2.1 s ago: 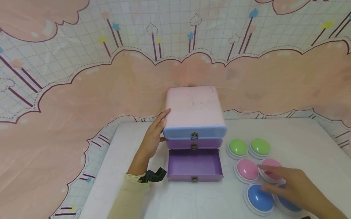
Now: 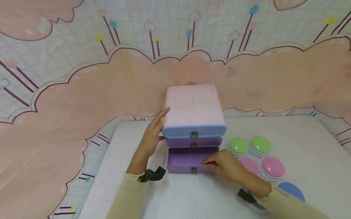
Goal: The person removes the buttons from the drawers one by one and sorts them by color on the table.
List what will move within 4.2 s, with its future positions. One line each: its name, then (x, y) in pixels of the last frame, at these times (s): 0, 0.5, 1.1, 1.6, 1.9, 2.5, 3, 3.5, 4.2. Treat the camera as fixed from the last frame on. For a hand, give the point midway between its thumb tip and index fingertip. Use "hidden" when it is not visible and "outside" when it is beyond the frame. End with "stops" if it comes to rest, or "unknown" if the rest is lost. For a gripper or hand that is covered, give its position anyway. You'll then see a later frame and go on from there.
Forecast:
purple plastic drawer: (194, 162) (193, 159) (193, 159) (194, 158) (194, 158) (194, 158) (194, 157) (193, 154) (192, 152)
right hand: (200, 167) (199, 161) (196, 165) (191, 171) (191, 172) (191, 171) (191, 168) (192, 162) (191, 158)

